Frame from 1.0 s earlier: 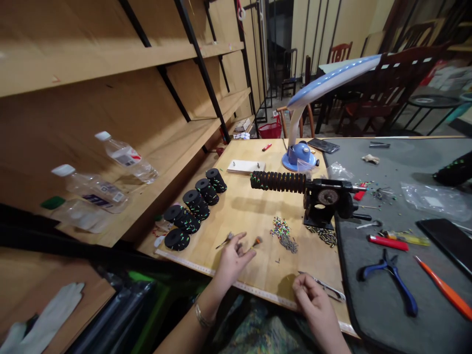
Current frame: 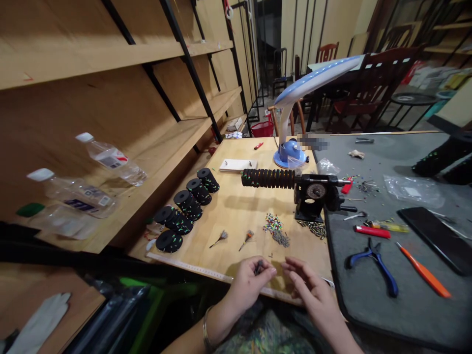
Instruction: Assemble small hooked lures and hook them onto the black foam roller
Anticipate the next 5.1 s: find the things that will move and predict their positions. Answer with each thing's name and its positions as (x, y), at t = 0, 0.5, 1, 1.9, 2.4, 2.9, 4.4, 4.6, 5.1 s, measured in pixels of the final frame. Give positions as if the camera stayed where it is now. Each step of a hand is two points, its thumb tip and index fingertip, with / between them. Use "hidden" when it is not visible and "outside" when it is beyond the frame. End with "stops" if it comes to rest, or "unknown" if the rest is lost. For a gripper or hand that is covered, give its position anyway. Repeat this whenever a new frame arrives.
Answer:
small hook on thin line: (262, 268) (266, 271) (273, 280) (271, 278) (270, 283) stops
left hand: (277, 269)/(272, 276) (268, 266)/(267, 272) (276, 279)/(270, 287) (276, 274)/(270, 284) (271, 277)/(266, 286) (266, 277)/(268, 284) (269, 284)/(273, 287) (272, 285)/(274, 289) (275, 283)/(272, 287)
right hand: (289, 273)/(284, 261) (280, 273)/(284, 284) (277, 274)/(278, 282) (276, 274)/(277, 284) (275, 280)/(280, 295) (271, 282)/(277, 296) (277, 275)/(277, 282) (279, 272)/(280, 282) (283, 270)/(286, 283)

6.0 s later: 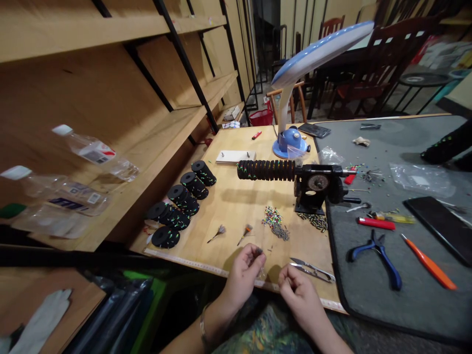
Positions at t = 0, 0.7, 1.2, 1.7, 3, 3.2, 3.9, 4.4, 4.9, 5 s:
small hook on thin line: (263, 256) (260, 259) (264, 267) (266, 268) (270, 274) (271, 274) (270, 274) (274, 274) (262, 257) (262, 257)
left hand: (266, 254)/(261, 260) (264, 261)/(255, 266) (272, 270)/(263, 273) (272, 270)/(260, 276) (272, 275)/(265, 280) (272, 276)/(266, 282) (274, 276)/(268, 278) (275, 276)/(274, 282) (263, 259)/(266, 262) (261, 256)/(264, 259)
right hand: (280, 283)/(283, 288) (277, 274)/(282, 282) (273, 277)/(276, 286) (273, 279)/(274, 289) (273, 271)/(273, 275) (274, 271)/(272, 271) (280, 266)/(283, 278) (276, 270)/(277, 275) (275, 284)/(278, 289) (277, 286)/(281, 291)

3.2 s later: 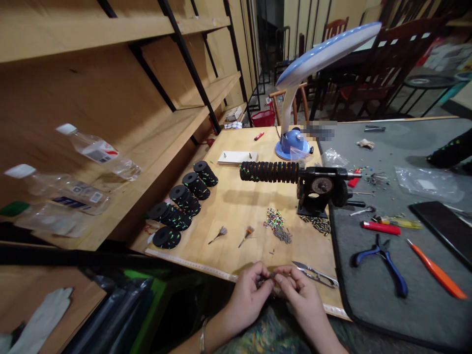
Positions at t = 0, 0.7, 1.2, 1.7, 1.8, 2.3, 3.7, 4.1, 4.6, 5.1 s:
small hook on thin line: (273, 278) (272, 277) (276, 277) (263, 260) (264, 260) (263, 257) (303, 241) (296, 247) (286, 255) (276, 263)
left hand: (274, 280)/(268, 286) (276, 280)/(270, 282) (277, 280)/(276, 286) (265, 262)/(267, 265) (263, 260)/(266, 262) (266, 260)/(266, 258) (308, 243)/(309, 245) (330, 239)/(328, 237) (330, 238)/(332, 240) (276, 260)/(274, 261)
right hand: (276, 276)/(273, 274) (283, 270)/(285, 282) (279, 274)/(279, 279) (277, 288)/(280, 294) (279, 290)/(283, 296) (287, 276)/(288, 287) (308, 275)/(303, 281) (312, 280)/(303, 283) (314, 282)/(305, 283) (288, 282)/(285, 285)

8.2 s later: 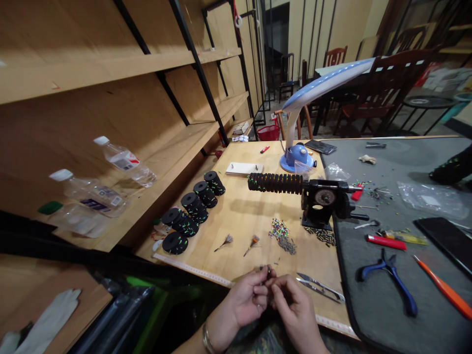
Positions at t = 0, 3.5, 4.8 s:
small hook on thin line: (269, 271) hidden (271, 286)
right hand: (273, 286)/(271, 294) (285, 259)/(278, 251) (280, 283)/(282, 292)

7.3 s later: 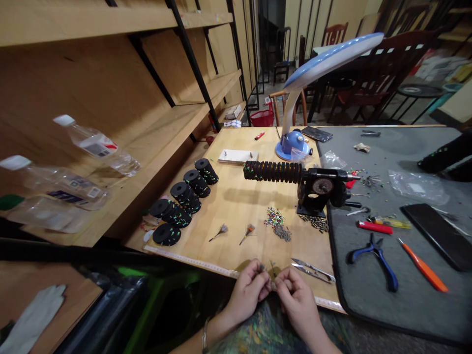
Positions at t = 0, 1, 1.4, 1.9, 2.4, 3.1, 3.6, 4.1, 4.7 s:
small hook on thin line: (266, 272) (270, 274) (269, 272) (273, 276) (271, 276) (271, 275) (276, 278) (269, 274) (274, 272)
left hand: (272, 269)/(263, 280) (275, 274)/(268, 284) (272, 269)/(266, 280) (276, 278)/(270, 285) (275, 277)/(270, 286) (274, 276)/(270, 282) (278, 280)/(276, 283) (272, 277)/(269, 280) (273, 273)/(274, 276)
right hand: (273, 278)/(279, 288) (273, 271)/(272, 278) (273, 269)/(274, 278) (274, 270)/(278, 278) (280, 266)/(283, 275) (279, 270)/(283, 280) (278, 271)/(283, 280) (279, 269)/(284, 279) (277, 272)/(278, 276)

